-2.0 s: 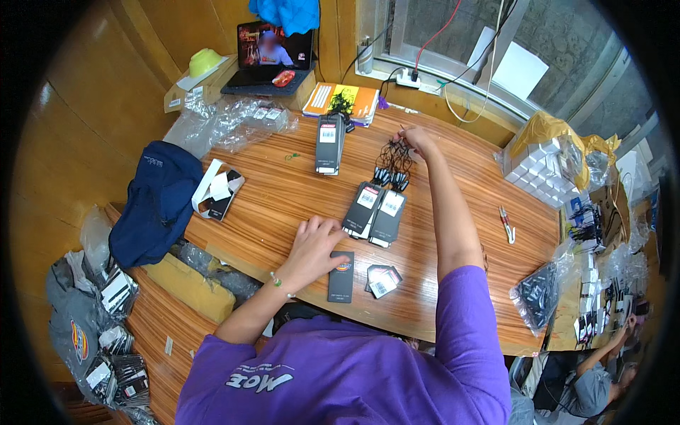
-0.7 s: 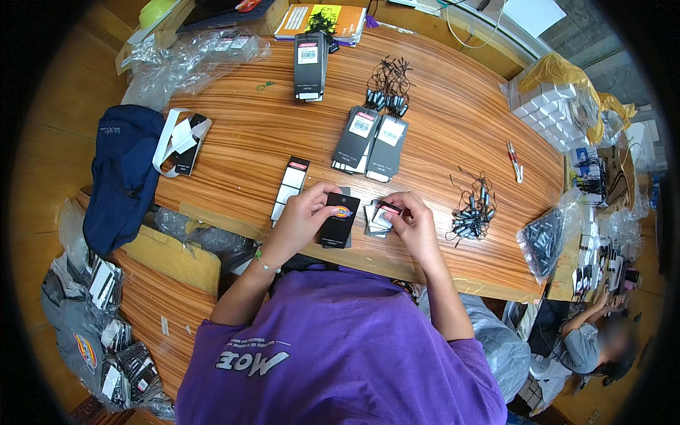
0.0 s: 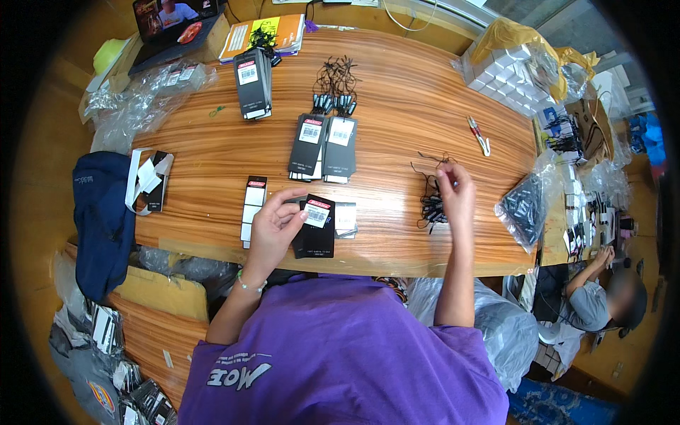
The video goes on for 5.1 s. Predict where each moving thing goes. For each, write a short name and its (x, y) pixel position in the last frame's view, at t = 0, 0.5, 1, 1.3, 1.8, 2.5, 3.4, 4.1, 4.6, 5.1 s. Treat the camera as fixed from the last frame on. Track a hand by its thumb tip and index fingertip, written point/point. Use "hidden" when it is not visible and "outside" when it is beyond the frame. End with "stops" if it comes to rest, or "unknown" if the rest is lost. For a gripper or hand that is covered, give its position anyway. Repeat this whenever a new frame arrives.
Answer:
black logo hang tag: (318, 227) (328, 235) (408, 209) (407, 222) (411, 220) (400, 182) (403, 177) (403, 179) (407, 173) (406, 174)
small white barcode tag: (316, 214) (328, 219) (418, 204) (419, 217) (419, 214) (404, 176) (409, 171) stops
black string with plastic seal: (439, 183) (442, 188) (443, 189) (432, 195) (428, 198) (426, 184) hidden hidden hidden hidden
left hand: (307, 214)/(304, 193) (321, 221)/(324, 211) (412, 202)/(416, 197) (414, 217)/(420, 214) (416, 215)/(423, 203) (399, 175)/(403, 158) (403, 177)/(408, 159) (408, 185)/(418, 170) (401, 177)/(407, 160) (400, 179)/(409, 167)
right hand: (439, 172)/(441, 172) (445, 172)/(445, 174) (466, 168)/(466, 167) (463, 166)/(461, 166) (463, 164)/(462, 163) (428, 178)/(430, 171) (421, 174)/(426, 172) (420, 179)/(429, 178) (420, 175)/(433, 166) (418, 179)/(433, 170)

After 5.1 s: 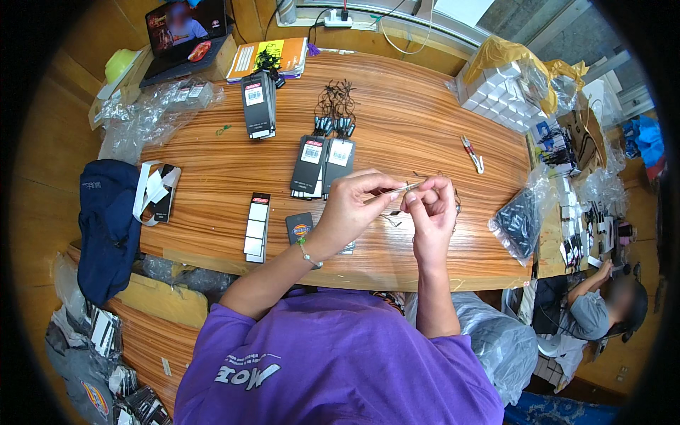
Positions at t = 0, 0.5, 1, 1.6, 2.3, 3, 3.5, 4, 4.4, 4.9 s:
black logo hang tag: (397, 191) (394, 188) (391, 200) (397, 195) (393, 195) (390, 190) (392, 192) (383, 174) (385, 201) (403, 192)
black string with plastic seal: hidden hidden hidden hidden hidden (397, 188) (401, 193) (405, 199) (408, 203) (423, 197)
left hand: (393, 196)/(401, 185) (392, 211)/(404, 205) (393, 206)/(401, 192) (393, 200)/(399, 185) (388, 200)/(394, 188) (388, 195)/(387, 185) (390, 202)/(400, 191) (391, 207)/(403, 206) (372, 201)/(383, 169) (259, 223)/(258, 191)
right hand: (410, 195)/(423, 187) (415, 210)/(431, 205) (410, 204)/(422, 197) (408, 198)/(418, 189) (404, 199)/(412, 186) (396, 197)/(403, 192) (405, 193)/(414, 183) (431, 183)/(429, 180) (468, 173)/(468, 168) (462, 183)/(461, 179)

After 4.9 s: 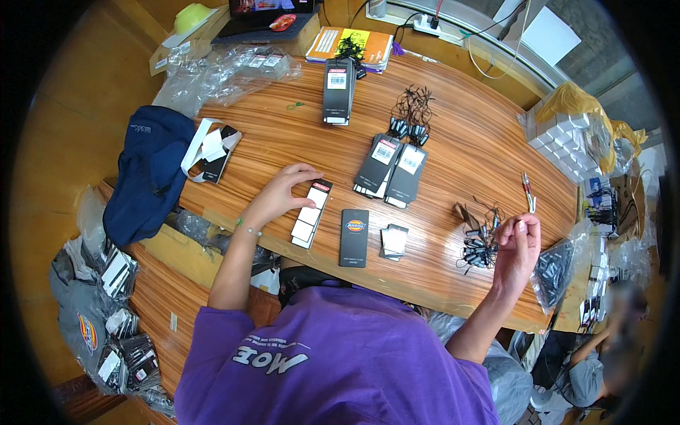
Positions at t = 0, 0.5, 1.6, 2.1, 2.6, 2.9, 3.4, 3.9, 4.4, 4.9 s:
black logo hang tag: (465, 216) (465, 227) (462, 241) (456, 238) (465, 231) (468, 228) (473, 223) (471, 233) (463, 233) (442, 247)
black string with plastic seal: (482, 225) (468, 237) hidden (480, 221) (477, 225) (474, 229) (467, 221) (471, 218) (473, 220) (468, 233)
long white tag with black end: (310, 212) (413, 216) (448, 196) (463, 228) (476, 231) hidden hidden hidden hidden hidden
left hand: (314, 207)/(321, 175) (413, 205)/(413, 191) (457, 227)/(462, 221) (457, 223)/(459, 216) (464, 245)/(466, 219) (464, 239)/(471, 226) (461, 227)/(469, 216) (463, 221)/(475, 210) (461, 222)/(475, 212) (458, 229)/(471, 225)
right hand: (521, 222)/(521, 218) (479, 227)/(490, 219) (473, 220)/(475, 207) (523, 216)/(517, 213) (533, 214)/(532, 207) (536, 215)/(534, 210) (527, 226)/(526, 213) (488, 220)/(494, 217) (484, 220)/(493, 215) (479, 232)/(478, 223)

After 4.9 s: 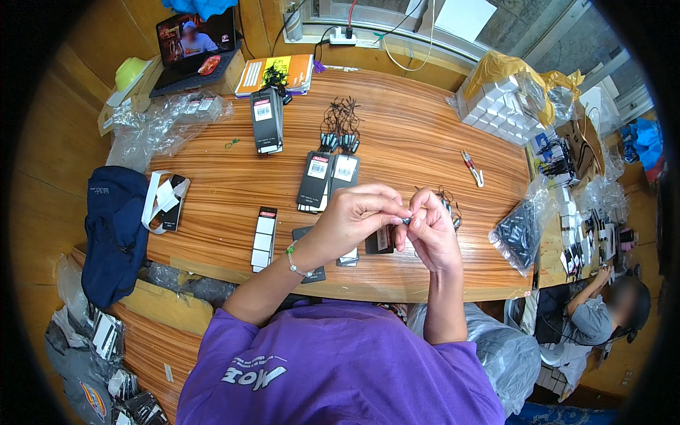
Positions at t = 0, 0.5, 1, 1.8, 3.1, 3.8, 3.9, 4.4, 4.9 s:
black logo hang tag: (379, 240) (377, 241) (372, 243) (377, 238) (342, 188) (343, 182) stops
small white barcode tag: hidden hidden hidden (383, 236) (344, 174) (343, 168) stops
black string with plastic seal: (406, 221) (406, 219) (403, 222) (422, 198) (367, 130) (355, 141) (355, 140) hidden hidden
left hand: (396, 220)/(406, 213) (392, 217)/(403, 211) (391, 220)/(403, 214) (392, 219)/(397, 197) (348, 169)/(347, 156) (318, 217)/(310, 191) (312, 243)/(302, 211) (309, 259)/(298, 229) (303, 249)/(301, 235)
right hand: (415, 217)/(414, 209) (417, 214)/(414, 205) (412, 216)/(410, 208) (429, 200)/(415, 197) (409, 71)/(403, 71) (351, 93)/(350, 97) (356, 98)/(355, 100) (352, 243)/(355, 230) (355, 246)/(352, 232)

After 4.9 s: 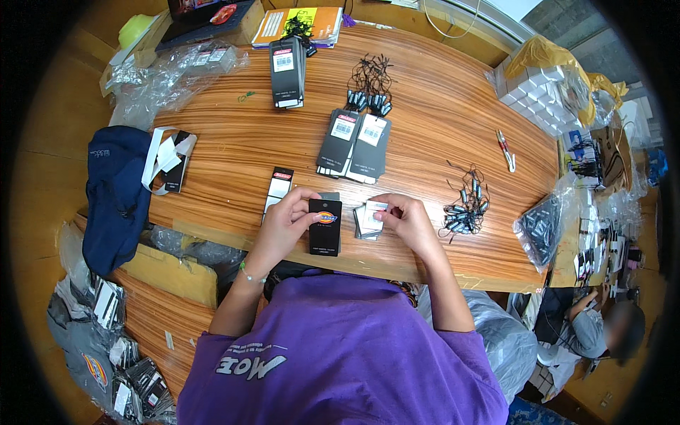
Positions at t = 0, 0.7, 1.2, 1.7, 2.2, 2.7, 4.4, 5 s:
black logo hang tag: (324, 227) (347, 228) (370, 237) (440, 228) (423, 235) (418, 219) (423, 198) (419, 207)
small white barcode tag: (374, 215) (349, 219) (370, 231) (445, 222) (429, 231) (422, 211) (434, 198) (432, 199)
black string with plastic seal: hidden (465, 195) (484, 198) (465, 204) (456, 199) (456, 195) hidden hidden
left hand: (319, 217)/(318, 201) (342, 219)/(342, 197) (363, 228)/(365, 209) (441, 219)/(445, 207) (427, 223)/(431, 214) (419, 206)/(421, 196) (424, 204)/(425, 193) (430, 203)/(430, 193)
right hand: (376, 217)/(374, 201) (465, 182)/(464, 178) (495, 179)/(494, 179) (472, 197)/(481, 189) (487, 186)/(487, 183) (526, 178)/(515, 169) (431, 197)/(430, 203) (434, 197)/(443, 191)

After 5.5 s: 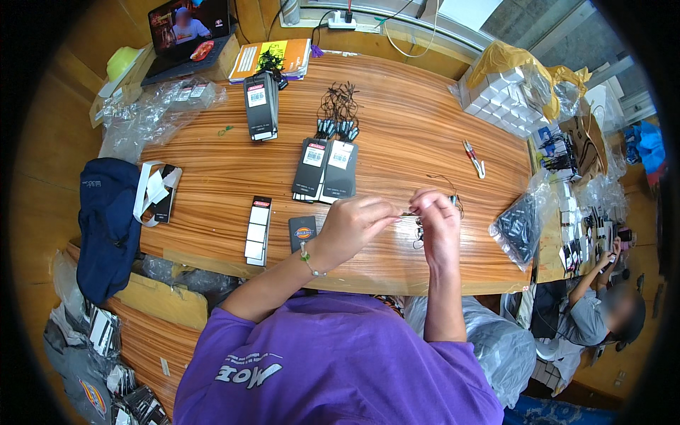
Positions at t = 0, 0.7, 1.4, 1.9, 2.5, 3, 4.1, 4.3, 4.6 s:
black logo hang tag: (397, 215) (440, 196) (403, 214) (396, 212) (393, 210) (398, 212) (392, 220) (390, 219) (394, 226)
black string with plastic seal: (419, 225) (419, 220) (420, 214) hidden hidden hidden (410, 209) (407, 211) (400, 214)
long white tag with black end: hidden (255, 240) (301, 214) (375, 203) (378, 198) (385, 192) (372, 182) (371, 178) (378, 182)
left hand: (395, 221)/(395, 214) (290, 199)/(292, 183) (297, 201)/(291, 185) (383, 196)/(382, 184) (381, 197)/(384, 187) (388, 194)/(390, 186) (377, 212)/(385, 207) (377, 206)/(388, 203) (378, 214)/(388, 211)
right hand: (427, 200)/(423, 200) (479, 196)/(487, 176) (430, 198)/(434, 189) (396, 193)/(404, 178) (397, 191)/(405, 176) (400, 189)/(411, 176) (406, 199)/(408, 197) (396, 206)/(396, 206) (407, 204)/(404, 208)

